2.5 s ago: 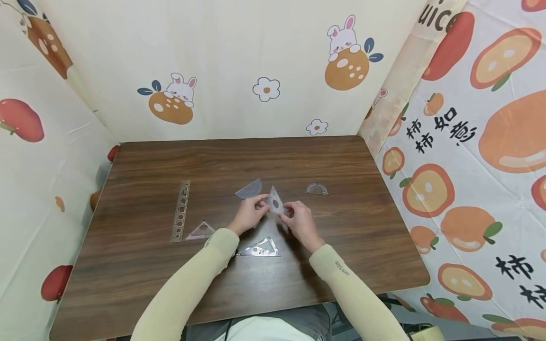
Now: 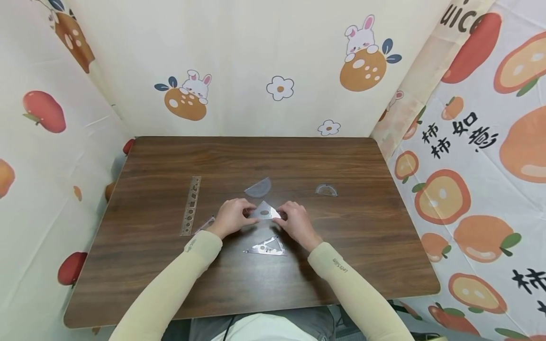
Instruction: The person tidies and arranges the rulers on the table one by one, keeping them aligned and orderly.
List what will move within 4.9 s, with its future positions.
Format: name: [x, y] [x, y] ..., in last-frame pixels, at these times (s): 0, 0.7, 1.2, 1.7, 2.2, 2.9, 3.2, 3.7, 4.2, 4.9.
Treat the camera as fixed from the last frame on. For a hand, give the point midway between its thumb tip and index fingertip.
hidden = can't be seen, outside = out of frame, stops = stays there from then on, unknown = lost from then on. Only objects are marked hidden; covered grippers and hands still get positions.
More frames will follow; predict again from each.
clear bluish set square: [264, 212] [253, 222] [251, 224] [251, 224] [251, 225] [252, 224] stops
left hand: [257, 216] [246, 226] [244, 228] [243, 228] [243, 229] [245, 224] [249, 220] [252, 224] [255, 241] [260, 250]
right hand: [274, 217] [261, 227] [260, 228] [260, 228] [260, 228] [265, 223] [270, 222] [274, 224] [280, 236] [280, 249]

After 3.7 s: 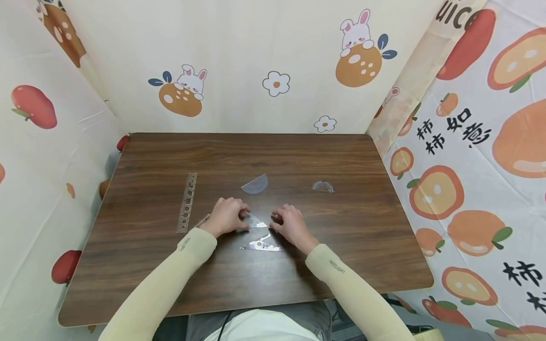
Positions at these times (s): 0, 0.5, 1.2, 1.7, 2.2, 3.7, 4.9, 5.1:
long purple-tinted set square: [264, 244] [264, 244] [266, 242] [268, 243] [269, 242] [294, 217] stops
left hand: [249, 221] [252, 238] [257, 247] [262, 248] [262, 248] [288, 221] stops
right hand: [271, 221] [277, 232] [277, 246] [275, 246] [275, 245] [300, 219] stops

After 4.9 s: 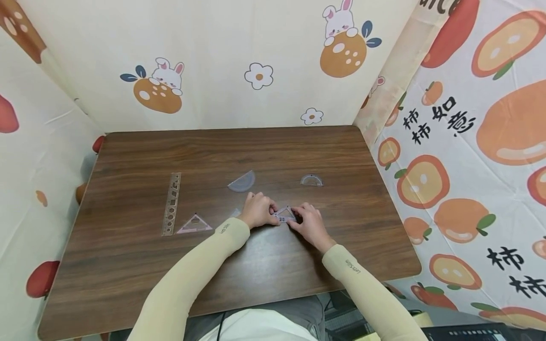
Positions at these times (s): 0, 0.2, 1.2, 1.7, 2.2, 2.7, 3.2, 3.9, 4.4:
long purple-tinted set square: [285, 216] [285, 215] [284, 216] [286, 215] [297, 215] stops
left hand: [278, 220] [278, 219] [277, 218] [278, 214] [285, 203] [292, 191] [296, 190] [301, 183] [304, 187]
right hand: [290, 216] [290, 216] [289, 216] [293, 215] [305, 206] [319, 195] [325, 189] [322, 184] [318, 185]

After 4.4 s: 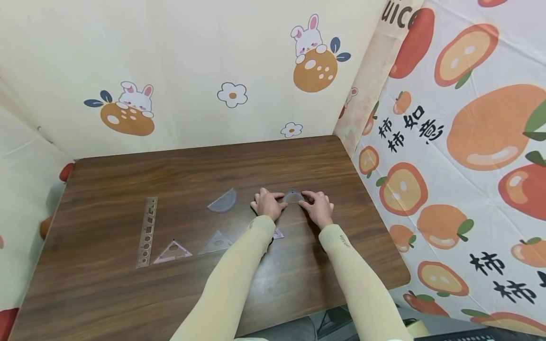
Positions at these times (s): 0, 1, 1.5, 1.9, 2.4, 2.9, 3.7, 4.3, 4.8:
small clear protractor: [293, 197] [291, 200] [292, 201] [295, 202] [298, 207] [300, 217] [298, 226] stops
left hand: [286, 200] [287, 201] [288, 202] [290, 205] [294, 209] [294, 221] [295, 228] stops
right hand: [300, 198] [298, 202] [299, 203] [302, 204] [307, 208] [307, 219] [305, 227] stops

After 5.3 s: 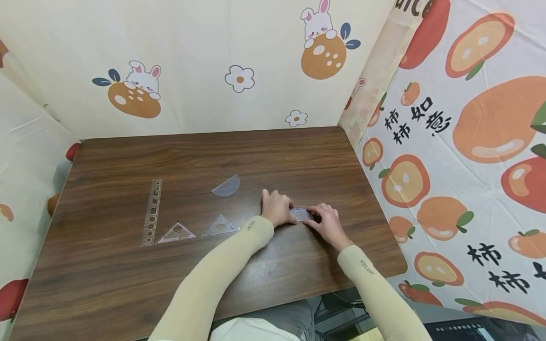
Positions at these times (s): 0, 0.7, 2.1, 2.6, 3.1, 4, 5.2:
large frosted blue protractor: [227, 187] [227, 187] [223, 188] [224, 188] [226, 187] [227, 189] [263, 189]
left hand: [296, 216] [270, 195] [213, 194] [220, 200] [215, 196] [220, 191] [256, 192]
right hand: [306, 217] [296, 203] [234, 194] [233, 193] [235, 192] [233, 190] [270, 190]

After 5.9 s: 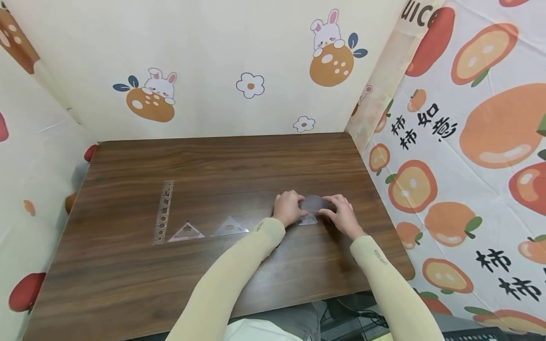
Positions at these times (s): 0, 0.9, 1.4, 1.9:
large frosted blue protractor: [314, 204] [333, 216] stops
left hand: [307, 208] [326, 220] stops
right hand: [322, 205] [342, 216] stops

